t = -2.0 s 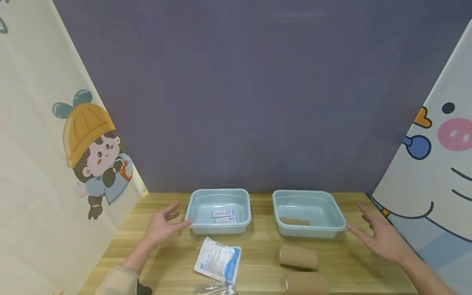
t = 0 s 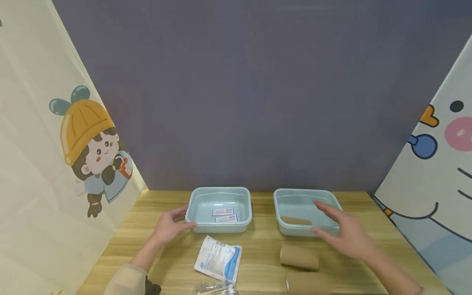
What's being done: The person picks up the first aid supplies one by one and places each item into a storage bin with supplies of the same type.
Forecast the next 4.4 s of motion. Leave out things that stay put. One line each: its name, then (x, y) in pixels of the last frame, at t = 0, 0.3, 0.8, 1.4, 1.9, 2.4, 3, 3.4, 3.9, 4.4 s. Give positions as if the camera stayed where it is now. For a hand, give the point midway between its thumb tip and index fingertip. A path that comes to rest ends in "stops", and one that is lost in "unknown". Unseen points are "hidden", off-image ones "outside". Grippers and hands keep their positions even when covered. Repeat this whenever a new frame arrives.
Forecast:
right hand: (316, 217) (299, 220) (278, 231) (260, 243) (247, 253) (240, 254) (234, 255) (227, 259) (221, 260) (219, 263)

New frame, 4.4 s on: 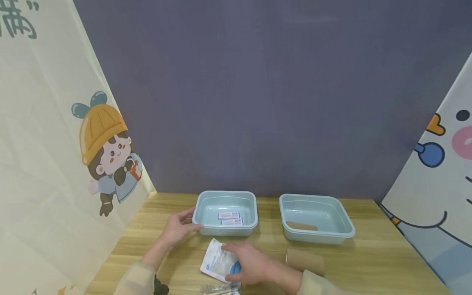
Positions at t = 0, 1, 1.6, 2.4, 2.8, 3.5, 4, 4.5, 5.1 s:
white and blue gauze packet: (223, 262) (222, 263) (222, 262) (220, 258) (223, 248) (228, 224) (229, 216) (229, 211) (226, 207)
right hand: (224, 265) (221, 268) (222, 268) (222, 263) (225, 252) (230, 228) (232, 221) (231, 215) (228, 211)

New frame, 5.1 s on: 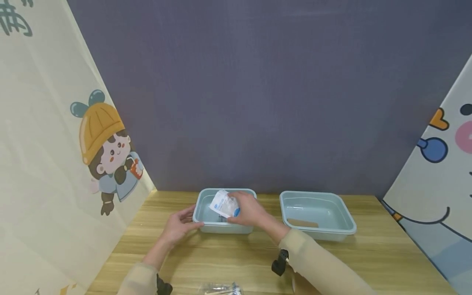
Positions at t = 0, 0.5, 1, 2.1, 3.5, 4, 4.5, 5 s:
right hand: (229, 209) (229, 208) (229, 208) (229, 210) (227, 202) (220, 206) (216, 216) (214, 228)

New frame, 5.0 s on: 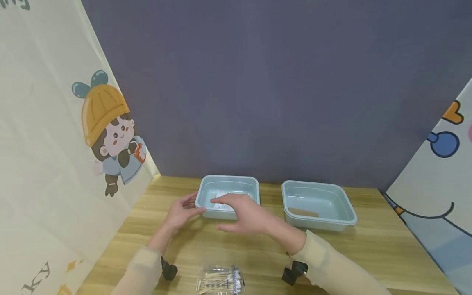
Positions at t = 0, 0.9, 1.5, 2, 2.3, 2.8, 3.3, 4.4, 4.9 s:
clear bag of cotton swabs: (221, 281) (221, 281) (221, 281) (221, 281) (221, 281) (217, 283) (217, 284) (221, 256) (226, 236)
right hand: (215, 215) (212, 251) (208, 275) (209, 283) (210, 286) (211, 288) (213, 290) (221, 259) (227, 237)

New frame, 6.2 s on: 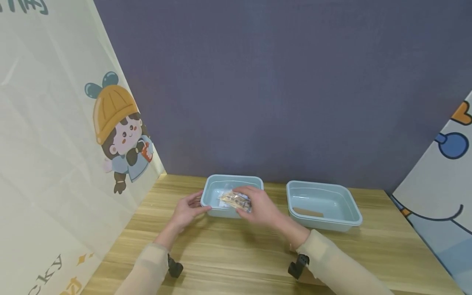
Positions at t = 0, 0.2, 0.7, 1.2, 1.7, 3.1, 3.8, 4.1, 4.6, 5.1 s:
right hand: (236, 202) (236, 198) (237, 194) (239, 192) (236, 193) (234, 197) (244, 192) (257, 186) (288, 184) (315, 184)

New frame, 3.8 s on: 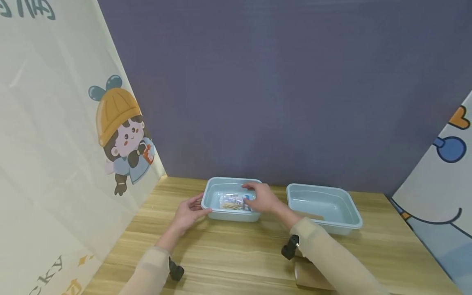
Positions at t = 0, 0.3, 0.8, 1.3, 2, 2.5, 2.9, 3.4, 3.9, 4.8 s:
right hand: (245, 194) (257, 188) (288, 186) (315, 187) (329, 191) (344, 196) (348, 199) (350, 202) (351, 209) (351, 212)

